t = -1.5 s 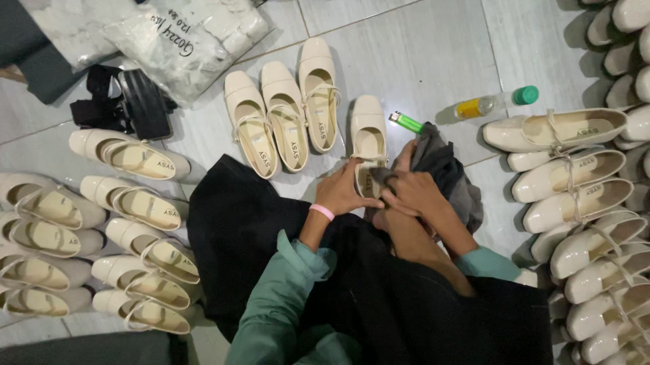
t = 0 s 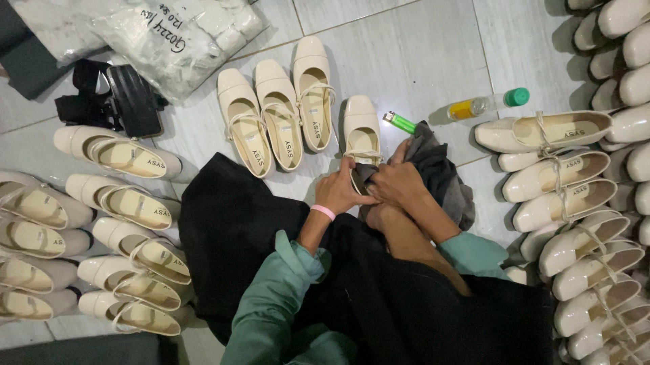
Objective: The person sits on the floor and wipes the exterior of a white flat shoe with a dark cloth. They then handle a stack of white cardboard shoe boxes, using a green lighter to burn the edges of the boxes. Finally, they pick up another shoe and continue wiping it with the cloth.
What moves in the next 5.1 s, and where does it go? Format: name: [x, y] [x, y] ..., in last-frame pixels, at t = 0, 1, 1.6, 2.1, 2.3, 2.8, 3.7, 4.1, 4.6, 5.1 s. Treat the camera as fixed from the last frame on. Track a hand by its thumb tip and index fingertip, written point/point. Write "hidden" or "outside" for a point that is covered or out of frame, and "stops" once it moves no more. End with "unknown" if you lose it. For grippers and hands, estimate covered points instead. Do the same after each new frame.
dark grey cloth: [439, 172] [419, 146] [413, 134] [420, 132] [420, 139] [440, 183] [416, 132] stops
stack of flat cardboard shoe boxes: hidden hidden hidden hidden hidden hidden outside outside outside [448, 293]
black binding strap: hidden hidden hidden hidden hidden hidden outside outside outside [473, 304]
cream flat shoe: [362, 140] [354, 147] [354, 147] [354, 147] [354, 147] [396, 108] [429, 44] stops
cream flat shoe: [244, 122] [237, 103] [246, 104] [250, 100] [245, 108] [276, 84] hidden hidden [302, 33] [302, 33]
cream flat shoe: [279, 114] [279, 114] [278, 93] [283, 89] [282, 87] [319, 79] hidden hidden [342, 29] [342, 29]
cream flat shoe: [313, 93] [313, 93] [316, 74] [322, 84] [319, 78] [357, 83] hidden hidden [384, 32] [384, 32]
left hand: [378, 199]/[351, 164] [296, 170]/[266, 137] [315, 145]/[315, 126] [319, 146]/[319, 141] [324, 140]/[325, 133] [337, 146]/[341, 139] [404, 194]/[404, 181] [410, 241]/[409, 225] outside [319, 263]/[344, 218]
right hand: [372, 188]/[385, 182] [348, 131]/[361, 128] [324, 122]/[339, 120] [341, 120]/[352, 117] [370, 183]/[397, 169] [409, 164]/[407, 151] outside outside outside [403, 358]/[394, 344]

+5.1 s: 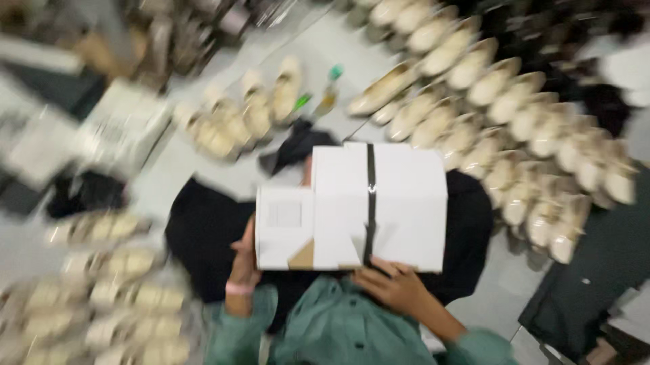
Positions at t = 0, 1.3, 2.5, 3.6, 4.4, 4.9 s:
green lighter: [302, 102] [302, 102] [302, 102] [302, 102] [281, 91] [279, 101]
stack of flat cardboard shoe boxes: [353, 208] [298, 196] [266, 244] [246, 219] [248, 195] [252, 202]
black binding strap: [371, 203] [298, 188] hidden [259, 219] [264, 193] [265, 195]
left hand: [251, 241]/[265, 211] [253, 217]/[230, 203] [271, 241]/[247, 251] [252, 259]/[236, 248] [269, 235]/[253, 229] [278, 234]/[254, 225]
right hand: [373, 287]/[358, 279] [336, 249]/[332, 248] [290, 247]/[289, 234] [276, 151]/[277, 158] [272, 94]/[283, 90] [263, 100]/[283, 87]

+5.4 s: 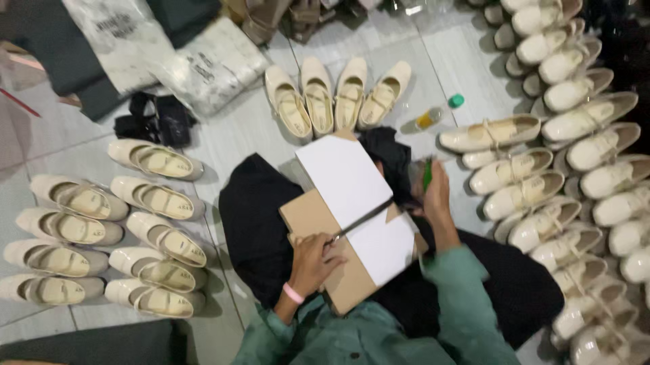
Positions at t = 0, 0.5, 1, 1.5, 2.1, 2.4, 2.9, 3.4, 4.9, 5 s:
green lighter: [427, 175] [371, 264] [362, 271] [360, 269] [362, 273] [358, 270] [355, 266] [355, 267] [392, 267] [408, 265]
black binding strap: [362, 220] [368, 234] [371, 236] [370, 238] [367, 236] [370, 235] [368, 233] [367, 234] hidden hidden
left hand: [347, 257]/[333, 241] [349, 272]/[342, 254] [346, 273]/[344, 257] [337, 265]/[338, 261] [337, 265]/[338, 259] [336, 266]/[338, 260] [334, 265]/[336, 261] [332, 267]/[336, 262] [306, 270]/[311, 266] [302, 270]/[307, 265]
right hand: [436, 160]/[419, 163] [374, 241]/[365, 257] [362, 247]/[365, 274] [364, 252]/[363, 273] [365, 251]/[367, 277] [360, 254]/[362, 275] [362, 253]/[363, 274] [359, 254]/[361, 274] [405, 248]/[394, 270] [421, 248]/[402, 263]

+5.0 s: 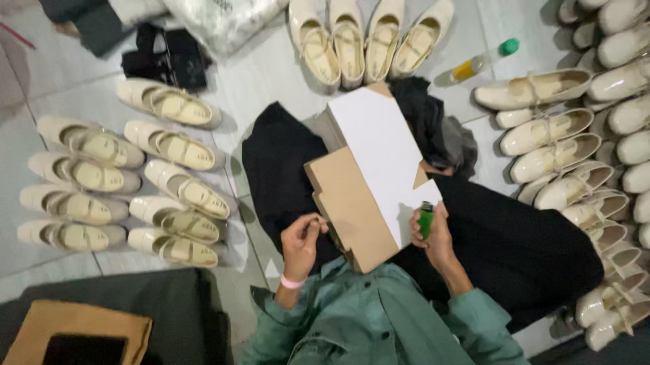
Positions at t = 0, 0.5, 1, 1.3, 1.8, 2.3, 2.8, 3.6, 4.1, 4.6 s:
green lighter: [426, 220] [449, 180] [435, 162] [439, 163] [475, 154] [556, 255] outside [614, 258] outside [521, 308]
stack of flat cardboard shoe boxes: [371, 177] [371, 177] [371, 177] [371, 177] [371, 177] [371, 177] [371, 177] [371, 177] [406, 207] [394, 200]
black binding strap: hidden [424, 169] [421, 154] [422, 153] [450, 140] [489, 241] [622, 211] [551, 268] outside [607, 356]
left hand: [314, 220]/[319, 216] [304, 216]/[308, 211] [271, 210]/[259, 186] [298, 202]/[289, 177] [285, 167]/[280, 152] [264, 225]/[254, 199] [279, 117]/[247, 78] [645, 297]/outside [344, 217]/[379, 181] [345, 203]/[368, 199]
right hand: [438, 205]/[417, 219] [431, 174]/[439, 170] [417, 161]/[426, 168] [417, 156]/[425, 162] [454, 140]/[467, 148] [519, 243]/[540, 250] [649, 167]/outside [604, 247]/[598, 246] outside [503, 320]/[509, 300]

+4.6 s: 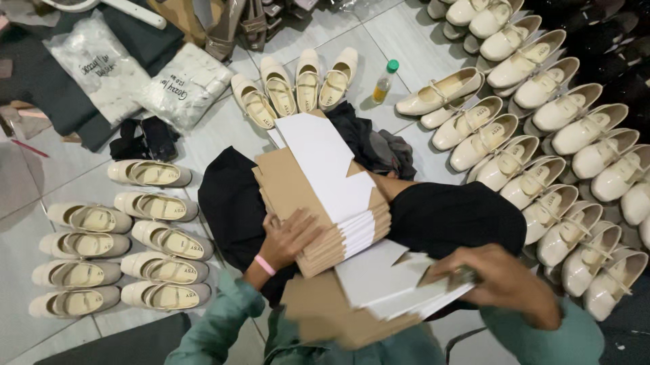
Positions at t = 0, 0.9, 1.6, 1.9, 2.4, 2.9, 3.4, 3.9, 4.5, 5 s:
green lighter: [462, 276] hidden [450, 165] [446, 160] [445, 170] [445, 181] hidden hidden [584, 275] [488, 313]
stack of flat cardboard shoe boxes: [330, 218] [325, 259] [368, 184] [362, 190] [363, 206] [347, 204] [333, 218] [333, 235] [344, 211] [285, 227]
left hand: [303, 237]/[318, 226] [226, 290]/[263, 237] [297, 154]/[281, 137] [274, 201]/[275, 191] [316, 203]/[314, 201] [287, 249]/[285, 190] [304, 259]/[301, 204] [279, 244]/[268, 219] [285, 263]/[287, 210] [248, 251]/[240, 244]
right hand: [453, 293]/[447, 271] [474, 135]/[490, 125] [434, 172]/[437, 160] [437, 166]/[438, 160] [431, 237]/[449, 197] [423, 236]/[430, 172] [392, 234]/[400, 187] [397, 236]/[402, 200] [567, 246]/[557, 257] [475, 288]/[492, 303]

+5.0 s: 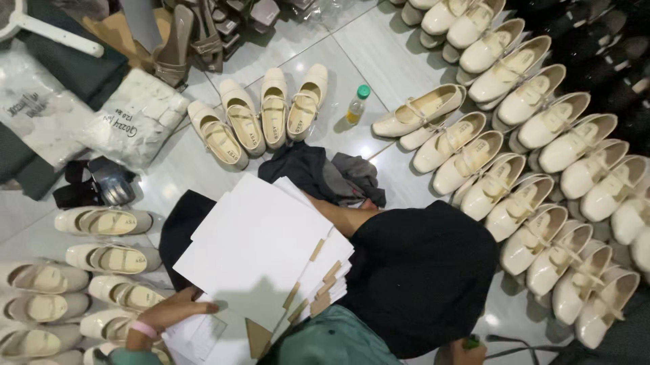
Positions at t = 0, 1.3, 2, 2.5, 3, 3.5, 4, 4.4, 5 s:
dark grey cloth: [320, 174] [320, 174] [320, 174] [320, 174] [320, 174] [306, 186] [301, 183] stops
green lighter: [470, 343] hidden hidden outside stops
stack of flat cardboard shoe boxes: [259, 269] [258, 248] [263, 244] [259, 247] [262, 250] [273, 244] [295, 241] [297, 253] [258, 265]
cream flat shoe: [418, 111] [407, 145] [391, 150] [378, 191] [389, 193] [397, 206] stops
cream flat shoe: hidden hidden hidden [483, 308] [483, 308] [483, 308] [483, 308] [481, 305] [459, 295]
left hand: [216, 306]/[209, 291] [278, 260]/[273, 233] [281, 263]/[278, 236] [282, 259]/[276, 238] [280, 263]/[274, 241] [280, 262]/[272, 238] [336, 264]/[336, 238] [347, 279]/[349, 252] [308, 257]/[309, 225]
right hand: [457, 319]/[474, 333] [425, 151]/[421, 148] [410, 157]/[405, 156] [398, 200]/[398, 195] [405, 195]/[408, 193] [339, 203]/[346, 190] [481, 360]/[486, 354] [463, 350]/[481, 341] [455, 325]/[459, 314]

